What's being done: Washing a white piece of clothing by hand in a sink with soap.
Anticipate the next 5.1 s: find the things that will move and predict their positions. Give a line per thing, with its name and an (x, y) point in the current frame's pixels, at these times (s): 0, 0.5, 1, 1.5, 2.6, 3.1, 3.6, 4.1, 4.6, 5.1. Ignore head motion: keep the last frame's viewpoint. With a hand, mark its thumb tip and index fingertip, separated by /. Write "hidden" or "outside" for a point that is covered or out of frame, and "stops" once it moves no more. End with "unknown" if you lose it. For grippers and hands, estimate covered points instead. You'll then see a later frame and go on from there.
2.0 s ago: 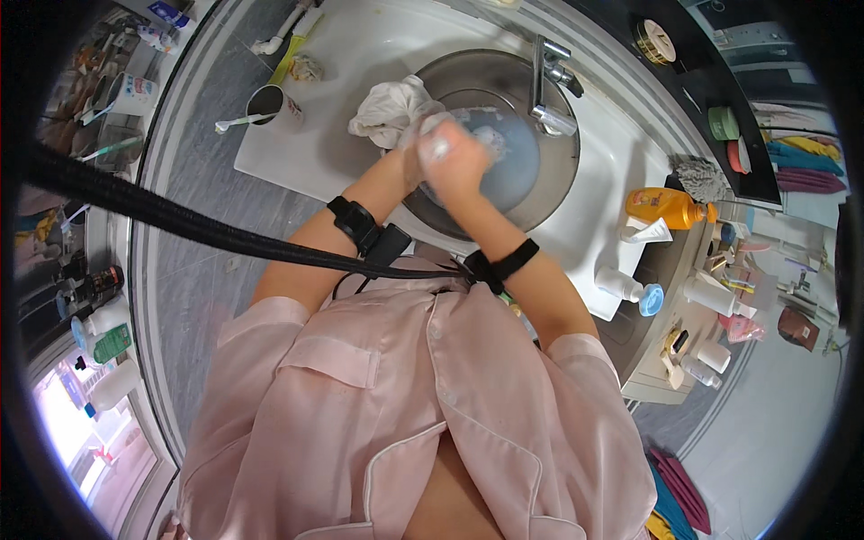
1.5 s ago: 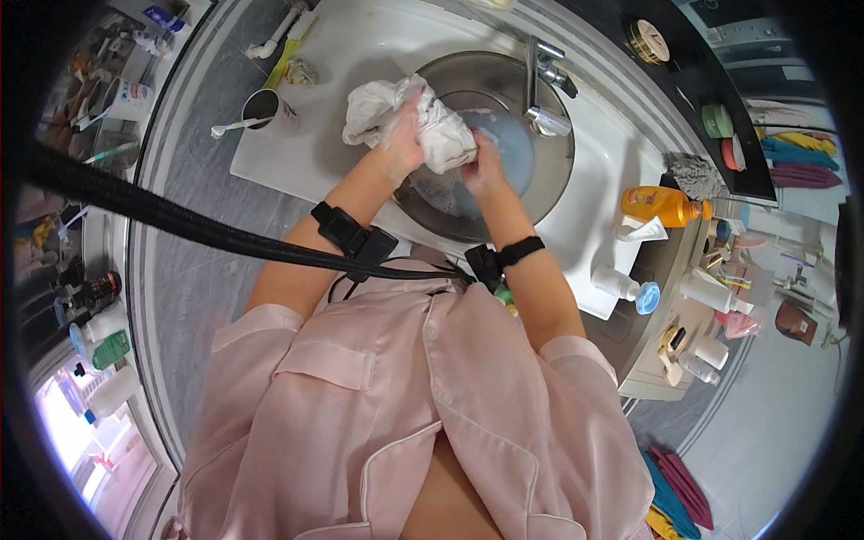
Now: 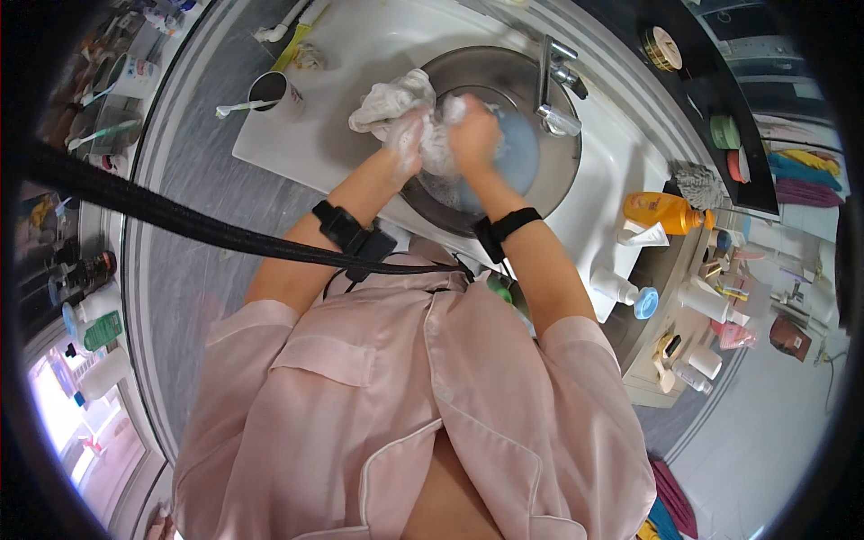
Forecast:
white garment: (408, 117) (414, 92) (430, 105) (427, 105) (418, 105) (431, 114) (426, 106) (437, 117) (451, 115) (412, 106)
left hand: (418, 100)/(436, 109) (475, 71)/(466, 53) (436, 99)/(464, 123) (424, 77)/(444, 75) (450, 103)/(477, 121) (458, 109)/(483, 112) (449, 93)/(468, 122) (432, 75)/(446, 82) (451, 94)/(479, 103) (443, 89)/(458, 108)
right hand: (452, 115)/(461, 108) (485, 87)/(457, 101) (481, 86)/(481, 69) (452, 110)/(461, 115) (438, 139)/(447, 131) (495, 120)/(501, 117) (456, 128)/(457, 126) (504, 119)/(489, 130) (507, 124)/(481, 116) (442, 133)/(456, 137)

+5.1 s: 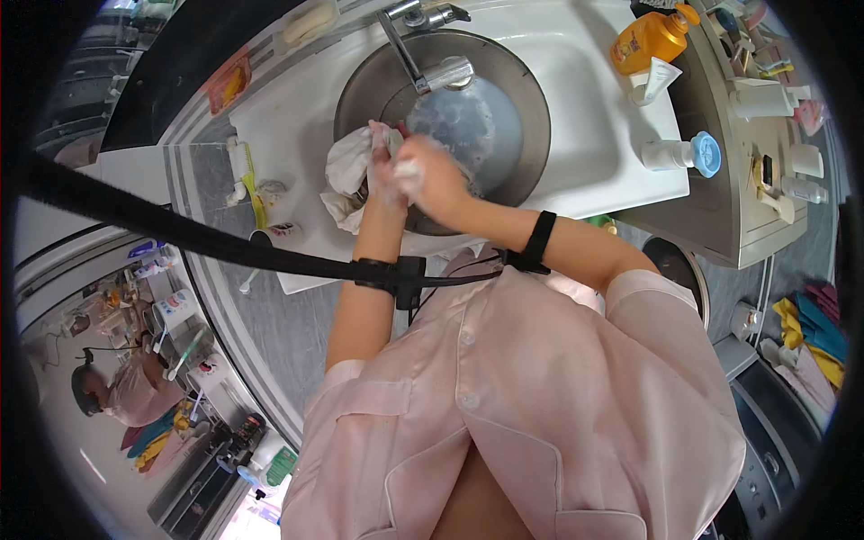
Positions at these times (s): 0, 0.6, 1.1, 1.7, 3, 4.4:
left hand: (369, 128)/(395, 129) (368, 148)/(387, 131) (359, 146)/(382, 138) (371, 139)/(401, 128) (390, 125)/(408, 125) (402, 123)/(424, 115)
right hand: (388, 172)/(404, 162) (364, 166)/(369, 163) (347, 193)/(371, 182) (362, 167)/(385, 170) (378, 115)/(391, 121) (388, 136)/(401, 140)

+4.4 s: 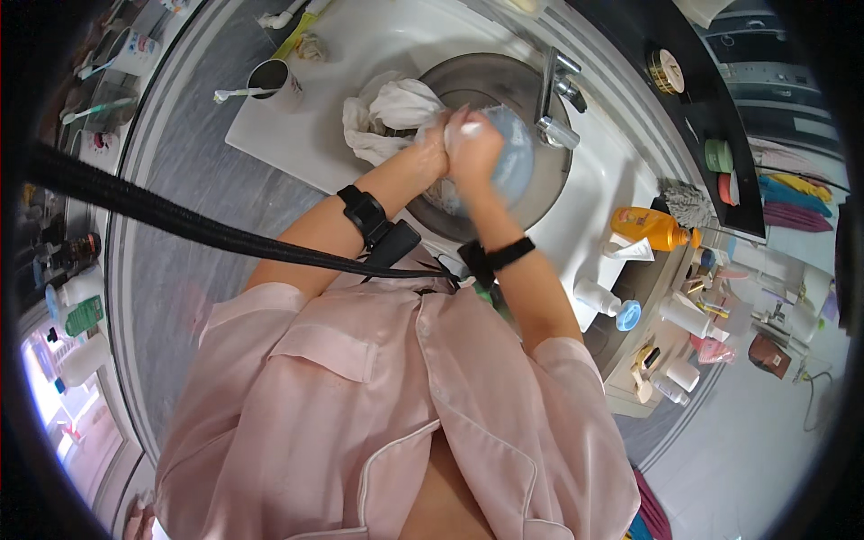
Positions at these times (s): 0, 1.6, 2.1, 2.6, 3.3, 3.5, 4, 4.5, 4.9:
white garment: (401, 117) (407, 115) (413, 115) (439, 116) (459, 116) (457, 116) (457, 104) (439, 122) (446, 130)
left hand: (449, 109)/(469, 120) (450, 110)/(469, 119) (445, 93)/(467, 111) (462, 113)/(459, 84) (459, 84)/(471, 76) (446, 60)/(460, 60) (424, 27)/(444, 33) (464, 67)/(481, 74) (455, 63)/(478, 81)
right hand: (457, 111)/(459, 123) (466, 103)/(466, 113) (487, 93)/(483, 102) (503, 87)/(489, 68) (523, 120)/(524, 109) (516, 120)/(519, 116) (523, 88)/(539, 86) (465, 78)/(469, 75) (480, 77)/(486, 78)

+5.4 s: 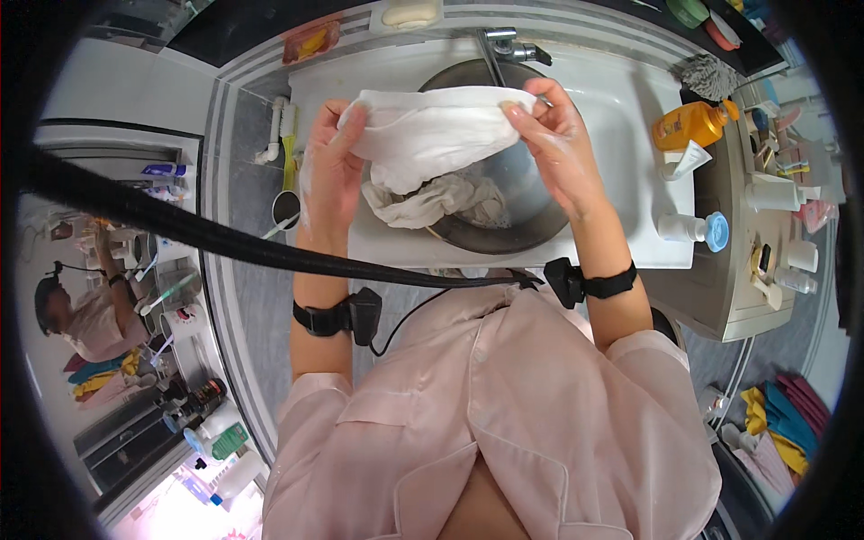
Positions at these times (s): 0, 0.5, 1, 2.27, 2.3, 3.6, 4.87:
white garment: (429, 148) (446, 148) (458, 153) (414, 175) (405, 176) (408, 181) (385, 187)
left hand: (358, 109)/(357, 111) (370, 109)/(389, 90) (409, 111)/(430, 94) (437, 122)/(456, 121) (433, 122)/(450, 122) (445, 121)/(463, 123) (423, 149)/(440, 146)
right hand: (513, 110)/(518, 90) (554, 114)/(548, 88) (532, 128)/(518, 112) (435, 119)/(444, 123) (427, 130)/(436, 133) (443, 117)/(452, 125) (422, 169)/(432, 170)

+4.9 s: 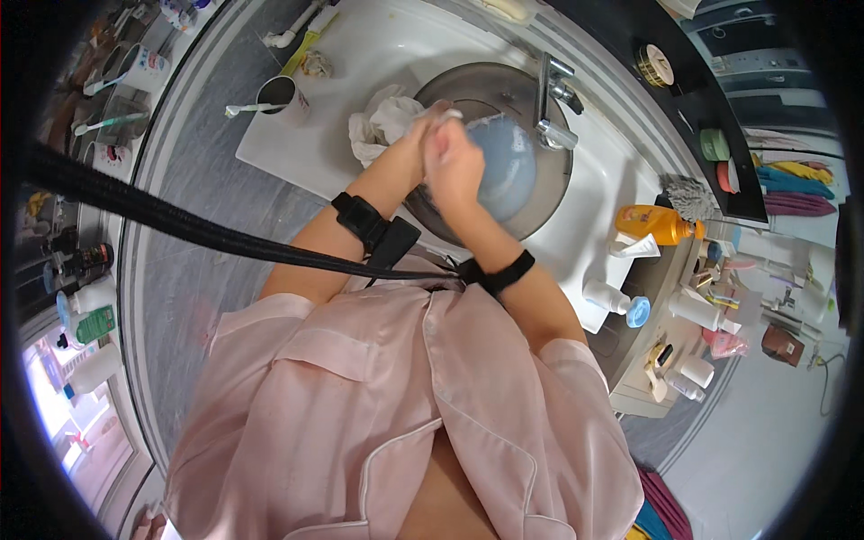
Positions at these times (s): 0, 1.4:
white garment: (391, 124) (419, 136)
left hand: (446, 113)/(460, 120) (461, 100)/(477, 109)
right hand: (438, 128)/(446, 134) (478, 111)/(492, 105)

